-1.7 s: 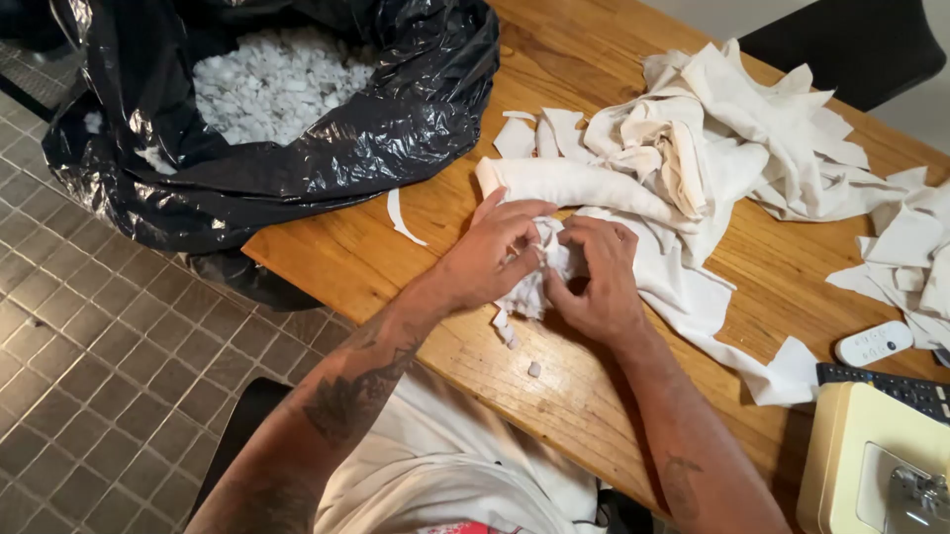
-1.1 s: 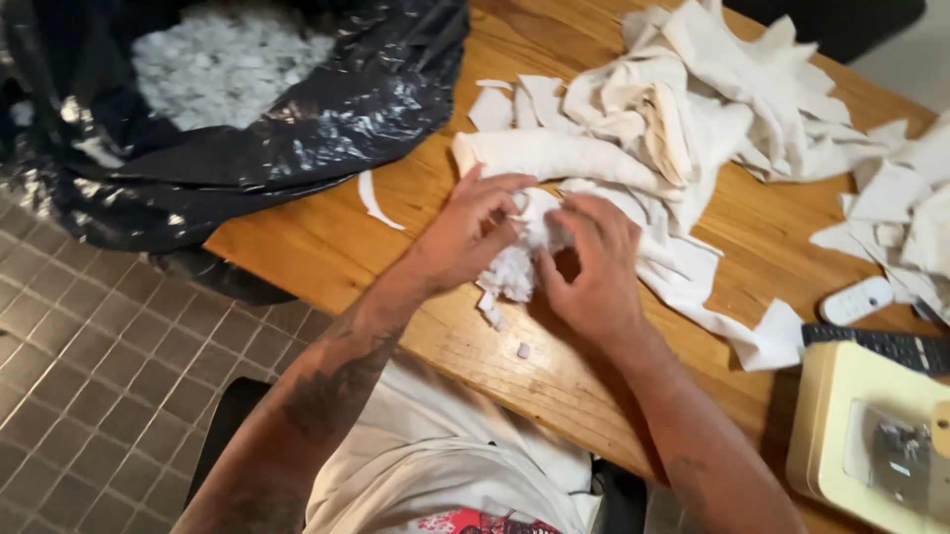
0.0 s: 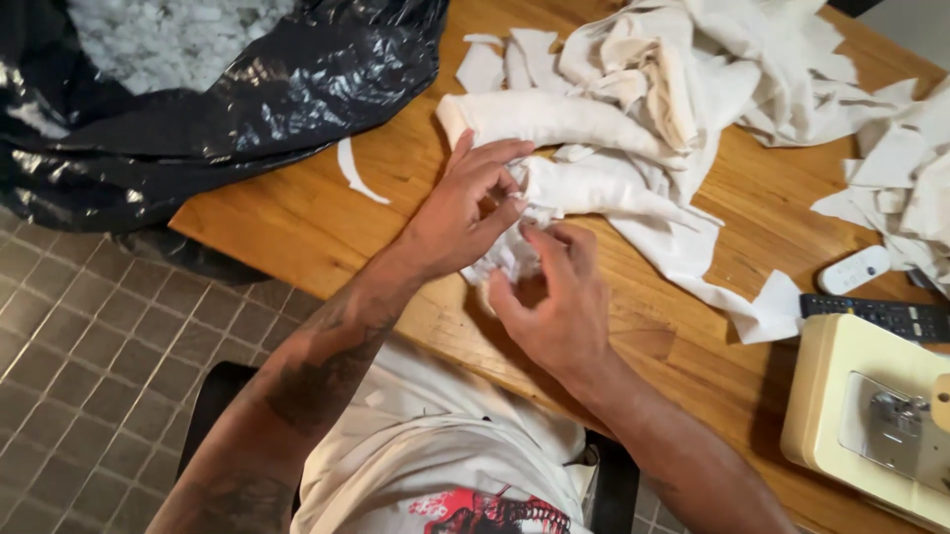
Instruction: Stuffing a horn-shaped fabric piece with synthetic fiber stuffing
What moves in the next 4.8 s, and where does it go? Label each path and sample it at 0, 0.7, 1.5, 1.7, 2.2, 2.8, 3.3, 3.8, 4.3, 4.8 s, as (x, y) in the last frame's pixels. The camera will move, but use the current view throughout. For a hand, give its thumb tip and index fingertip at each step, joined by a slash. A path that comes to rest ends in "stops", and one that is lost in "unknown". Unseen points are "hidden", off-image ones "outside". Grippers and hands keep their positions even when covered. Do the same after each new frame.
white horn-shaped fabric piece: (552, 160) (556, 159) (574, 163) (588, 167) (583, 160) (579, 161) (563, 157) (555, 169) (551, 163) (533, 153)
clump of white stuffing: (505, 264) (522, 245) (536, 252) (546, 239) (526, 242) (560, 232) (529, 245) (532, 255) (534, 253) (507, 255)
left hand: (523, 204)/(510, 201) (526, 194)/(515, 194) (556, 250)/(532, 248) (556, 212)/(543, 212) (545, 198)/(531, 200) (575, 247)/(555, 238) (543, 220)/(552, 170) (554, 223)/(577, 208) (525, 183)/(512, 174) (522, 186)/(502, 165)
right hand: (494, 275)/(525, 227) (529, 242)/(529, 221) (568, 223)/(591, 187) (550, 236)/(590, 216) (547, 224)/(543, 210) (566, 195)/(589, 184) (552, 221)/(566, 190) (561, 206)/(589, 183) (565, 228)/(575, 186) (500, 273)/(512, 250)

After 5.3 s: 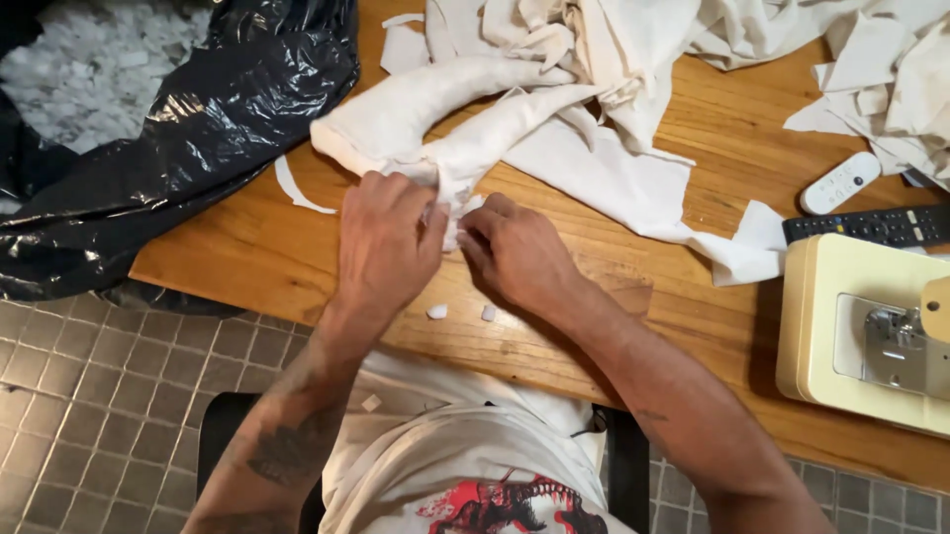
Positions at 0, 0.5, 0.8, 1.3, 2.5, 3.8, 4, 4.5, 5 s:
white horn-shaped fabric piece: (448, 139) (445, 148) (432, 161) (455, 164) (472, 171) (486, 175) (478, 174) (469, 179) (477, 163)
clump of white stuffing: (457, 227) (458, 241) (468, 287) stops
left hand: (444, 204)/(431, 207) (453, 218)/(443, 231) (468, 240)/(447, 247) (491, 245)/(481, 241) (496, 244)/(483, 246) (490, 123)/(513, 117) (465, 96)/(524, 109) (487, 80)/(499, 119) (467, 85)/(512, 91)
right hand: (461, 240)/(465, 228) (471, 209)/(472, 196) (452, 206)/(479, 156) (492, 191)/(501, 161) (528, 203)/(532, 139) (491, 210)/(509, 148) (491, 223)/(506, 163) (504, 198)/(493, 174) (492, 183)/(507, 156)

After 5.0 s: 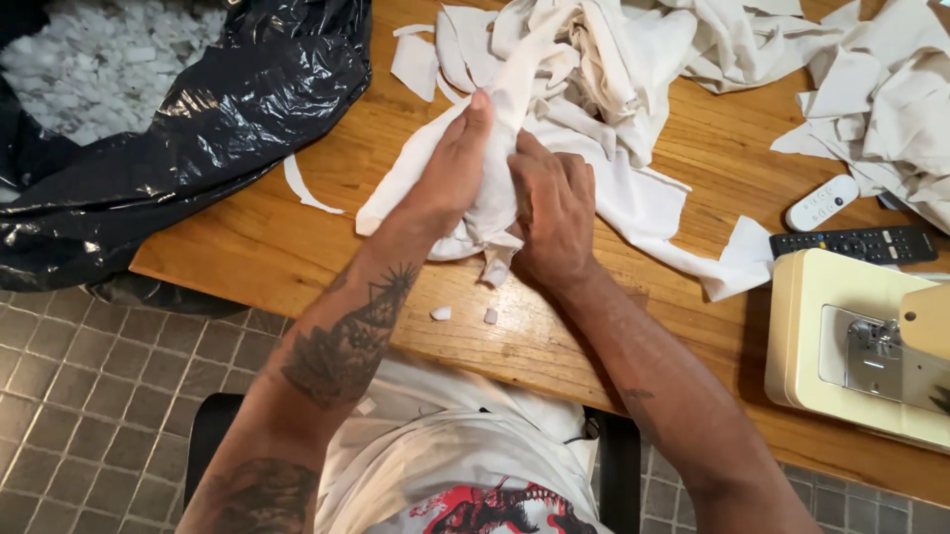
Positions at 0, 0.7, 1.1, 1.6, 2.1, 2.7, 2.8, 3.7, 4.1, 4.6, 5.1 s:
white horn-shaped fabric piece: (484, 166) (480, 175) (486, 180) (465, 151) (448, 176) (439, 162) (433, 151) (448, 175) (434, 196) (446, 183) (454, 183)
clump of white stuffing: (494, 273) (494, 273) (494, 273) (494, 273) (490, 249) (471, 268) (474, 265) (416, 198) hidden hidden hidden
left hand: (479, 91)/(519, 100) (499, 114)/(503, 101) (513, 123)/(510, 95) (491, 191)/(473, 198) (460, 240)/(452, 243) (432, 212)/(429, 213) (419, 200)/(418, 201) (428, 158)/(432, 166) (415, 142)/(421, 146) (424, 170)/(426, 171) (384, 153)/(389, 160)
right hand: (500, 186)/(514, 161) (500, 192)/(511, 154) (508, 192)/(526, 165) (498, 246)/(503, 243) (481, 267)/(502, 233) (472, 276)/(473, 273) (476, 266)/(476, 259) (449, 200)/(439, 199) (441, 217)/(452, 206) (409, 263)/(442, 207) (493, 262)/(476, 251)

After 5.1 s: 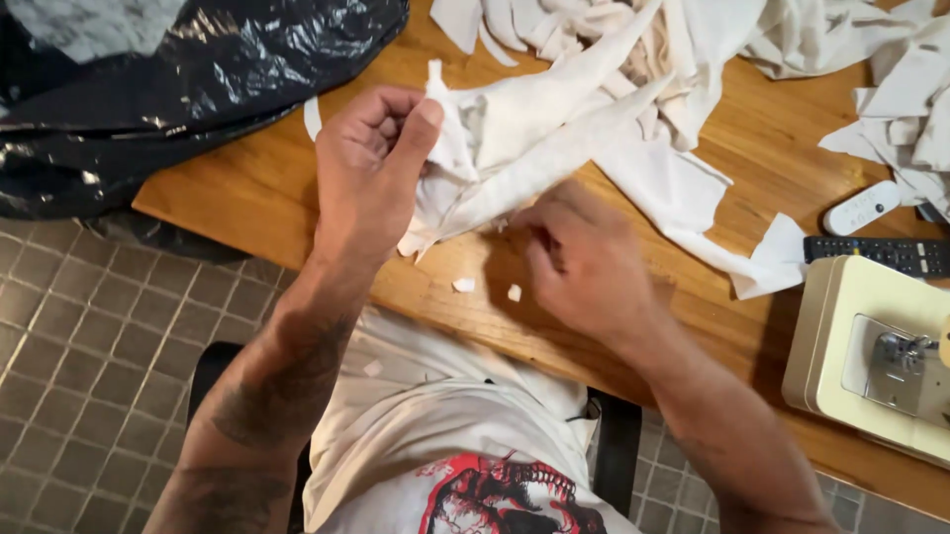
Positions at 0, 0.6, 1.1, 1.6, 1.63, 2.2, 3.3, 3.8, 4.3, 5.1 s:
white horn-shaped fabric piece: (505, 148) (506, 144) (511, 143) (470, 177) (471, 179) (472, 169) (477, 130) (490, 136) (498, 131) (487, 145)
left hand: (434, 106)/(437, 115) (438, 106)/(439, 115) (444, 114)/(447, 117) (451, 146)/(454, 148) (453, 148)/(455, 153) (447, 129)/(452, 135) (482, 26)/(513, 49) (499, 33)/(490, 30) (502, 43)/(509, 31) outside
right hand: (535, 238)/(518, 225) (497, 283)/(491, 277) (497, 300)/(494, 302) (479, 149)/(464, 105) (485, 145)/(467, 105) (500, 140)/(498, 120) (503, 150)/(506, 100) (505, 126)/(512, 84) (538, 93)/(541, 87) (532, 133)/(528, 116)

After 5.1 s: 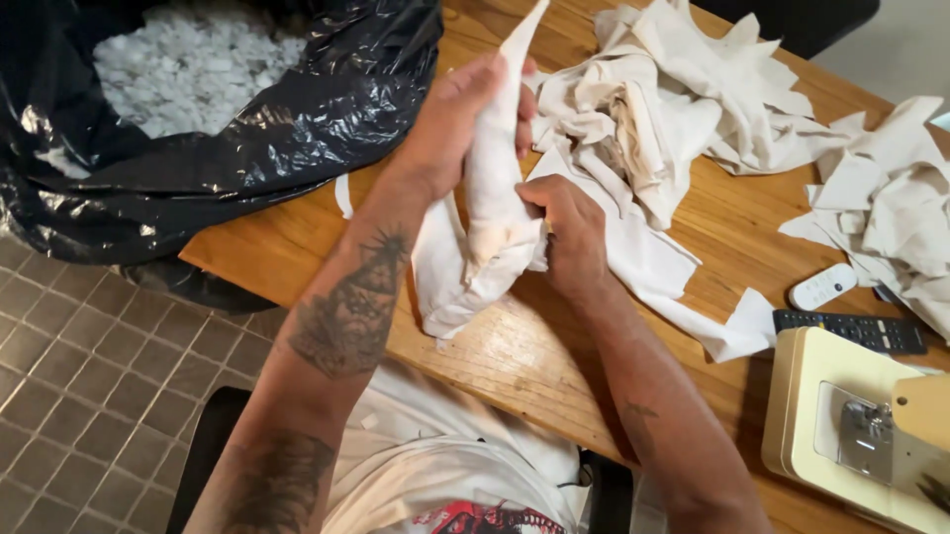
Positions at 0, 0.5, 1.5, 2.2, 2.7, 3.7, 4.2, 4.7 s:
white horn-shaped fabric piece: (487, 215) (491, 206) (509, 214) (514, 208) (515, 214) (508, 216) (491, 225) (492, 223)
left hand: (504, 64)/(535, 76) (503, 128)/(514, 130) (527, 133)/(539, 131) (526, 152)/(525, 144) (522, 155)/(513, 145) (547, 165)/(529, 140) (506, 304)/(494, 220) (504, 315)/(496, 198)
right hand: (524, 207)/(521, 193) (519, 200)/(526, 184) (539, 221)/(530, 168) (551, 188)/(540, 183) (555, 196)/(544, 188) (549, 195)/(556, 194) (535, 275)/(559, 276) (512, 274)/(552, 246)

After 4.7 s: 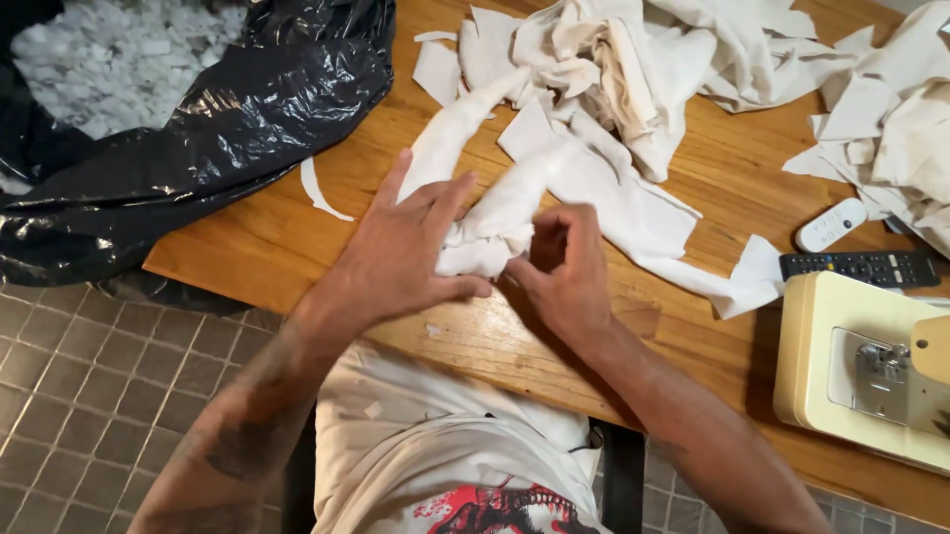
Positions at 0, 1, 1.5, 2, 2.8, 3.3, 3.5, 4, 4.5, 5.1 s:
white horn-shaped fabric piece: (475, 200) (489, 184) (487, 175) (471, 177) (484, 171) (460, 191) stops
left hand: (497, 299)/(476, 173) (509, 262)/(505, 183) (490, 210)/(482, 199) (464, 182)/(467, 173) (489, 194)/(491, 169) (405, 408)/(387, 400) (376, 430)/(371, 403) (381, 417)/(379, 421) (493, 336)/(491, 335) (227, 24)/(211, 19)
right hand: (502, 253)/(543, 219) (503, 241)/(515, 193) (520, 225)/(544, 192) (507, 234)/(505, 222) (516, 222)/(534, 230) (439, 344)/(431, 306) (426, 339)/(431, 337) (505, 291)/(510, 287) (493, 324)/(485, 298) (526, 258)/(527, 261)

